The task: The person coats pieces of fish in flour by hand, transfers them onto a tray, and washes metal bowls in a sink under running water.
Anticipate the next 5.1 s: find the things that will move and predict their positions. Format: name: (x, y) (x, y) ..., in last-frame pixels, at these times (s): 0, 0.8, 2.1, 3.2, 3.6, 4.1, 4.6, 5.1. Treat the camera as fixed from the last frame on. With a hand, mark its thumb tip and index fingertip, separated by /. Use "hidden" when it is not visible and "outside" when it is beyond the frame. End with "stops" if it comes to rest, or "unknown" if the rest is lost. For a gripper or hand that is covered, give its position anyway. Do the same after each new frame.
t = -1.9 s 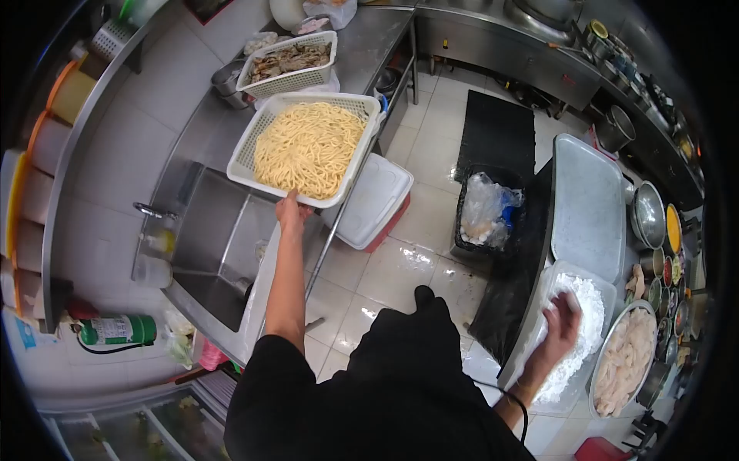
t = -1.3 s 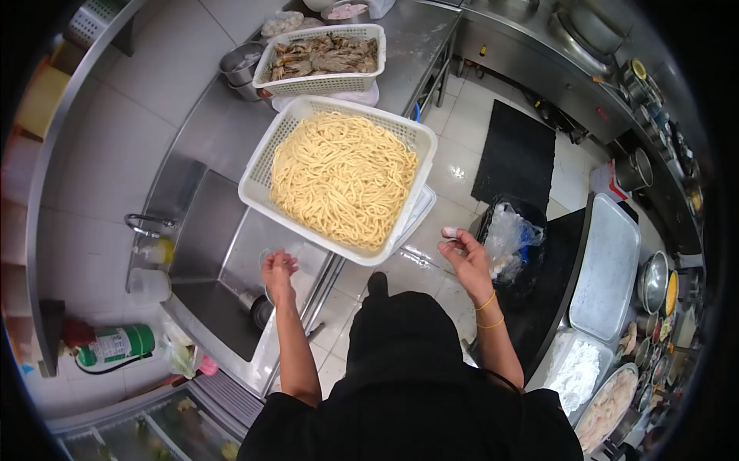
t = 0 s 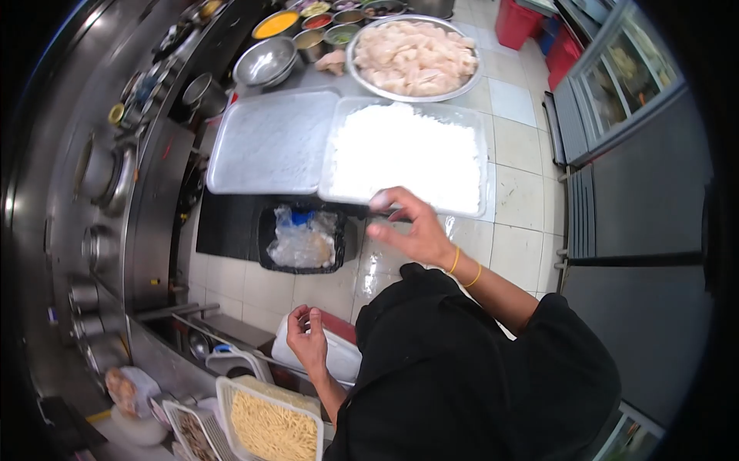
handful of raw fish slices: hidden (401, 67) (403, 62) (415, 35) (413, 44) (412, 111) (402, 121) (403, 144)
left hand: (314, 310)/(306, 306) (335, 80)/(330, 77) (396, 48)/(379, 41) (406, 9)/(412, 16) (396, 28)/(404, 34) (405, 110)/(396, 109) (393, 128)/(382, 120) (389, 138)/(375, 124)
right hand: (374, 231)/(377, 209) (465, 89)/(487, 87) (419, 63)/(436, 35) (417, 11)/(421, 19) (411, 35)/(422, 33) (416, 117)/(427, 107) (404, 131)/(418, 120) (424, 139)/(436, 128)

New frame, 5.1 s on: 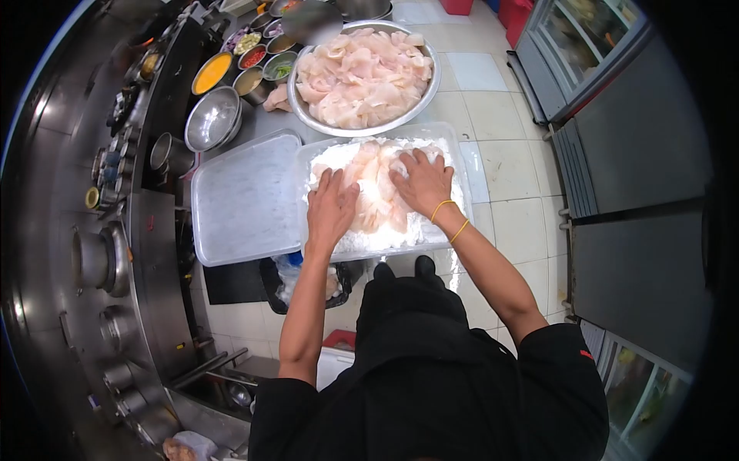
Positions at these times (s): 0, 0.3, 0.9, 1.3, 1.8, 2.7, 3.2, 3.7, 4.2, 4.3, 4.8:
handful of raw fish slices: (374, 190) (370, 194) (369, 184) (372, 186) (370, 185) (368, 179) (360, 180) (357, 179) (358, 181) (362, 180) (369, 180)
left hand: (358, 189)/(340, 173) (373, 225)/(345, 171) (353, 182)/(339, 155) (355, 184)/(344, 157) (360, 207)/(336, 167) (369, 201)/(348, 166) (354, 204)/(330, 171) (356, 204)/(335, 170) (352, 197)/(339, 175) (353, 196)/(343, 174) (360, 211)/(346, 169)
right hand: (395, 177)/(405, 158) (390, 212)/(364, 153) (384, 172)/(367, 149) (381, 185)/(364, 157) (387, 204)/(355, 157) (392, 201)/(369, 152) (387, 199)/(354, 154) (366, 203)/(337, 155) (368, 199)/(349, 159) (379, 193)/(361, 156) (392, 203)/(372, 155)

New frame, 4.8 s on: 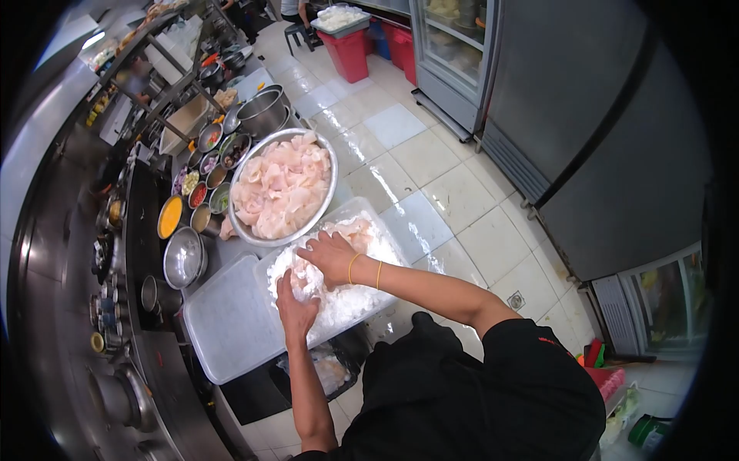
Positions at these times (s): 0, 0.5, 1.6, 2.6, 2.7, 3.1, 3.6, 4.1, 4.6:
handful of raw fish slices: (314, 272) (321, 273) (331, 265) (318, 275) stops
left hand: (314, 299)/(289, 270) (315, 299)/(287, 272) (328, 293)/(296, 266) (308, 308)/(283, 293) (298, 311)/(274, 299) (276, 411)/(270, 411) outside outside outside
right hand: (333, 283)/(302, 253) (326, 267)/(307, 240) (366, 215)/(377, 166) (319, 298)/(298, 261) (321, 291)/(306, 251) (291, 293)/(282, 253) (247, 400)/(227, 380) (212, 368)/(204, 353) (209, 360)/(204, 345)

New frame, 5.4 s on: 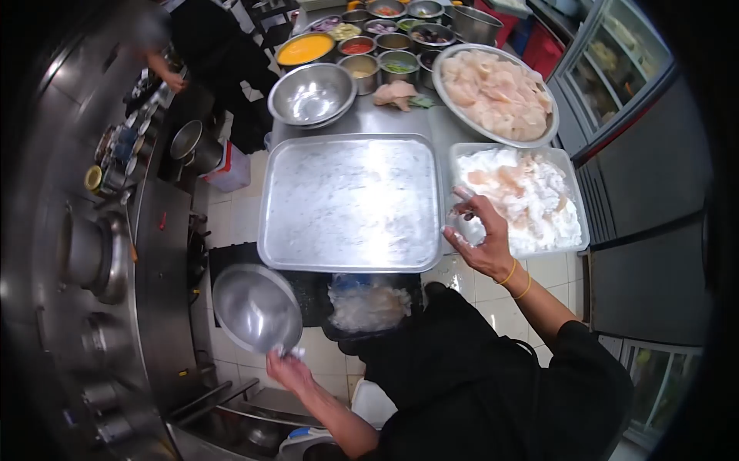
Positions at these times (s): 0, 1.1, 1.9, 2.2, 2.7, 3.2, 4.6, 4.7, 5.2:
small steel mixing bowl: (256, 308) (389, 104) stops
raw fish slice: hidden hidden hidden hidden (570, 100) (565, 94) (413, 102) (415, 102) (428, 100)
left hand: (272, 346)/(275, 342) (376, 127)/(378, 134) (461, 113)/(456, 107) (491, 100)/(484, 89) (498, 79)/(500, 67) (502, 87)/(504, 78) (410, 88)/(400, 81) (438, 83)/(434, 69) (458, 102)/(461, 84)
right hand: (447, 232)/(456, 189) (587, 160)/(593, 137) (553, 129)/(555, 102) (538, 128)/(530, 100) (562, 96)/(558, 87) (561, 88)/(556, 82) (481, 79)/(464, 52) (485, 78)/(469, 52) (528, 90)/(520, 67)

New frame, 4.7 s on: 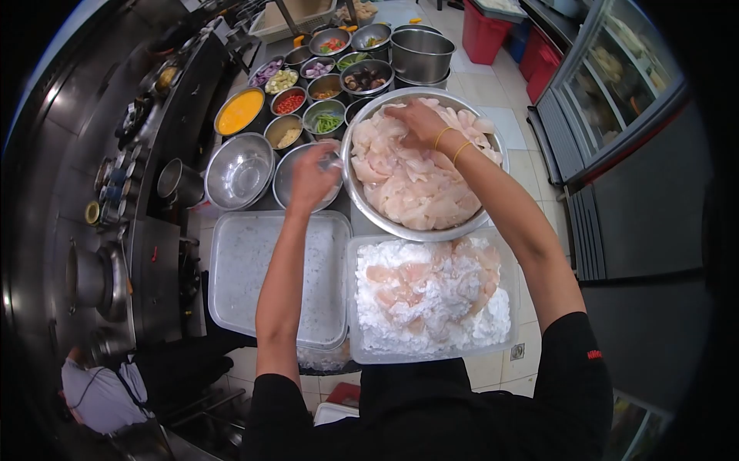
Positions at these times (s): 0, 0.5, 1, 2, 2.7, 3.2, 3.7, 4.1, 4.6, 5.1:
left hand: (335, 168)/(333, 149) (362, 185)/(370, 158) (364, 171)/(360, 160) (428, 188)/(425, 176) (403, 161)/(403, 151) (412, 184)/(411, 171) (431, 166)/(432, 158) (421, 146)/(416, 124) (447, 135)/(442, 121) (411, 136)/(411, 127)
right hand: (407, 142)/(387, 110) (462, 155)/(455, 120) (477, 159)/(478, 128) (459, 180)/(454, 146) (464, 222)/(450, 187) (455, 193)/(453, 166) (478, 150)/(467, 127) (483, 142)/(479, 109) (470, 135)/(469, 94) (454, 138)/(447, 103)

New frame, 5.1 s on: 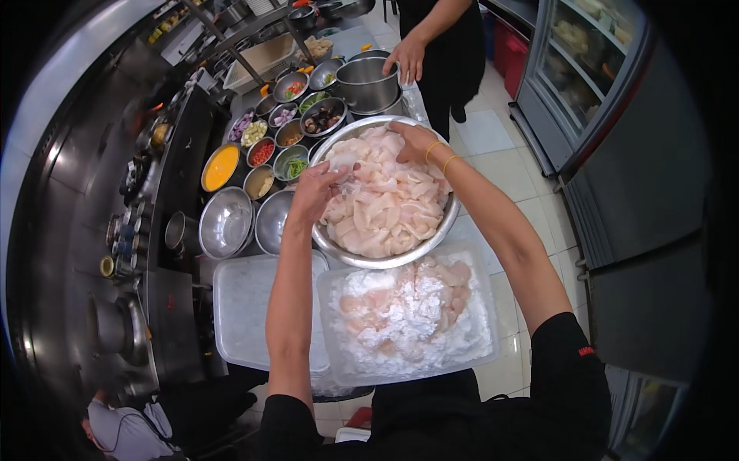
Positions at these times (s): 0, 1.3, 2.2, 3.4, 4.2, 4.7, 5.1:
raw fish slice: (343, 179) (296, 254) (277, 234) (277, 234) (277, 234) hidden hidden
raw fish slice: hidden (389, 218) (280, 203) (282, 237) (282, 237) hidden hidden
left hand: (347, 173)/(350, 164) (288, 257)/(291, 244) (250, 229)/(255, 224) (265, 223)/(265, 211) (335, 296)/(332, 283) (400, 341)/(371, 300) (293, 325)/(275, 320)
right hand: (401, 162)/(391, 128) (389, 219)/(390, 197) (278, 223)/(279, 201) (363, 239)/(368, 205) (448, 254)/(447, 232) (428, 334)/(421, 285) (415, 331)/(419, 288)

